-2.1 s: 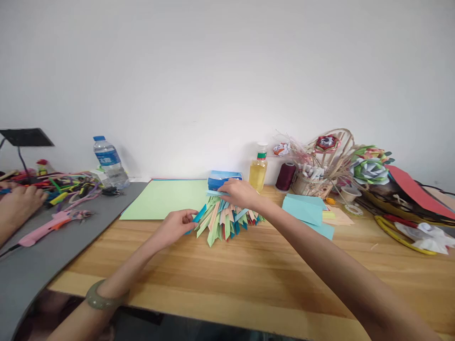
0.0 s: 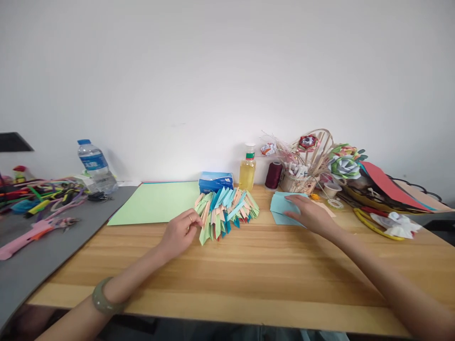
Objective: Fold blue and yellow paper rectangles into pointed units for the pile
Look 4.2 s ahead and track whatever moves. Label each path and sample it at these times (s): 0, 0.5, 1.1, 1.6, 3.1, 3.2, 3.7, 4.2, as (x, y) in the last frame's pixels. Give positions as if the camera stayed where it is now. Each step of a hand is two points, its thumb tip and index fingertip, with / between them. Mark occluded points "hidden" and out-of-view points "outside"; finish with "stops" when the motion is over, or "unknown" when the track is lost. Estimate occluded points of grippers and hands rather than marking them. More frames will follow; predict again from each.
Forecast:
light blue paper rectangle: (286, 217) (286, 217) (277, 241) (283, 266) (281, 270) stops
left hand: (191, 224)/(201, 228) (256, 252)/(267, 265) (274, 249)/(281, 237) (273, 276)/(274, 279) (259, 266)/(263, 271) (259, 265)/(262, 270) (256, 263)/(261, 268) (254, 262)/(258, 268)
right hand: (285, 210)/(284, 198) (293, 213)/(290, 214) (289, 245)/(275, 239) (304, 275)/(295, 277) (301, 264)/(297, 252) (300, 264)/(297, 252) (302, 263)/(298, 257) (300, 264)/(298, 260)

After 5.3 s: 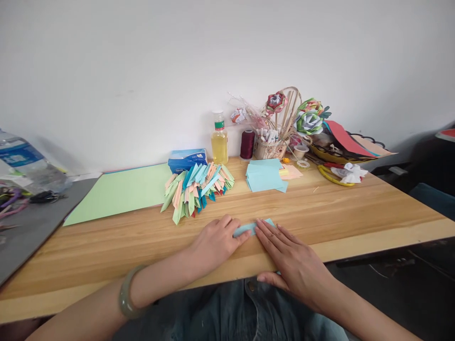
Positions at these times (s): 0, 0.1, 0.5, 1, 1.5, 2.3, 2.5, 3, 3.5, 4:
light blue paper rectangle: (250, 228) (249, 229) (249, 223) (252, 213) (251, 212) (250, 216) (251, 213) (257, 215) (251, 212) (251, 219)
left hand: (239, 241)/(247, 232) (230, 242)/(240, 233) (228, 234)/(235, 230) (247, 223)/(249, 219) (235, 227)/(232, 229) (226, 223)/(241, 226) (222, 216)/(239, 211) (252, 227)/(260, 210) (255, 227)/(254, 206) (243, 216)/(248, 202)
right hand: (257, 277)/(253, 230) (257, 278)/(253, 231) (270, 258)/(263, 218) (268, 235)/(257, 207) (247, 285)/(236, 221) (266, 215)/(258, 201) (262, 215)/(256, 210) (266, 227)/(257, 207) (264, 223)/(254, 206) (261, 221)/(245, 217)

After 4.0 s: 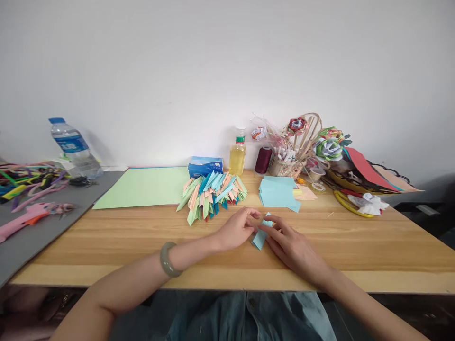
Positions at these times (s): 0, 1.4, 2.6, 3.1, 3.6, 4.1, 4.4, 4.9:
light blue paper rectangle: (262, 233) (267, 230) (265, 229) (264, 229) (265, 230) (260, 238) (270, 247) (269, 247)
left hand: (253, 228)/(260, 216) (253, 252)/(251, 254) (254, 250)/(259, 246) (256, 250)/(253, 251) (255, 247)/(251, 248) (250, 238)/(251, 236) (249, 237)/(253, 236) (246, 238)/(253, 235)
right hand: (271, 237)/(256, 230) (268, 243)/(270, 250) (267, 240)/(271, 249) (267, 240)/(272, 248) (279, 243)/(267, 245) (259, 257)/(250, 246) (266, 224)/(265, 228) (261, 226)/(257, 224)

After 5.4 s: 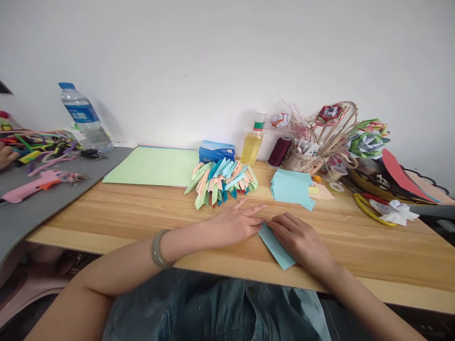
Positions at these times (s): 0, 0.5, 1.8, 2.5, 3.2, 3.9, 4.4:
light blue paper rectangle: (276, 245) (276, 246) (272, 221) (271, 220) (271, 219) (274, 231) (277, 238)
left hand: (256, 230)/(263, 231) (254, 228)/(263, 230) (256, 225)/(266, 228) (255, 234)/(256, 235) (258, 233)/(262, 233) (257, 227)/(258, 223) (257, 228)/(261, 228)
right hand: (274, 229)/(267, 228) (272, 230)/(268, 230) (283, 233)/(272, 231) (274, 229)/(273, 236) (275, 230)/(276, 233) (277, 254)/(263, 241) (279, 220)/(274, 221)

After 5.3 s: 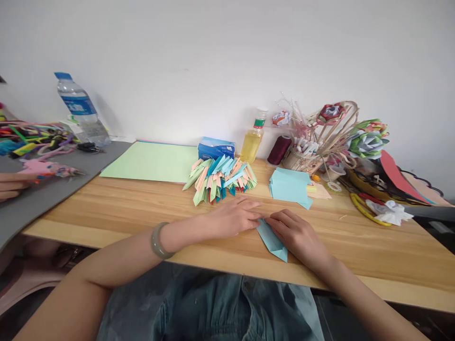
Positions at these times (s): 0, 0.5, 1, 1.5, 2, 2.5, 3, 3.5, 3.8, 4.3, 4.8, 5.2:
light blue paper rectangle: (272, 240) (272, 241) (275, 236) (270, 226) (271, 225) stops
left hand: (251, 223)/(260, 226) (248, 222)/(263, 226) (247, 224)/(258, 227) (259, 230)/(252, 229) (261, 223)/(256, 226) (258, 231)/(255, 229) (257, 225)/(256, 227) (256, 224)/(255, 228) (257, 224)/(255, 229) (255, 221)/(260, 223) (252, 226)/(253, 227) (260, 228)/(258, 227)
right hand: (272, 226)/(264, 222) (272, 228)/(265, 228) (299, 233)/(289, 234) (291, 236)/(282, 234) (289, 234)/(282, 234) (286, 231)/(285, 237) (285, 228)/(285, 235) (285, 228)/(286, 234) (285, 228)/(287, 234) (296, 232)/(282, 233) (297, 238)/(283, 236) (290, 244)/(272, 230)

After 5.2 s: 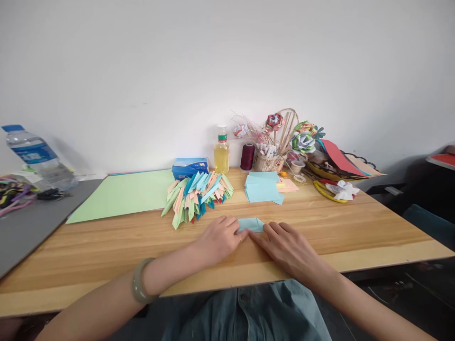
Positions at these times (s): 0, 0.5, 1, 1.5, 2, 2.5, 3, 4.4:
light blue paper rectangle: (250, 225) (247, 226) (248, 234) (245, 242) (250, 231) (252, 233) (252, 231) (255, 229)
left hand: (240, 233)/(239, 233) (234, 235)/(230, 237) (231, 231)/(236, 228) (244, 241)/(242, 221) (241, 235)/(235, 236) (245, 240)/(241, 241) (238, 234)/(240, 238) (238, 248)/(253, 239)
right hand: (268, 242)/(251, 232) (272, 239)/(260, 234) (268, 267)/(252, 257) (259, 237)/(240, 226) (262, 233)/(255, 230) (267, 236)/(257, 235) (264, 229)/(264, 236) (264, 225)/(264, 231)

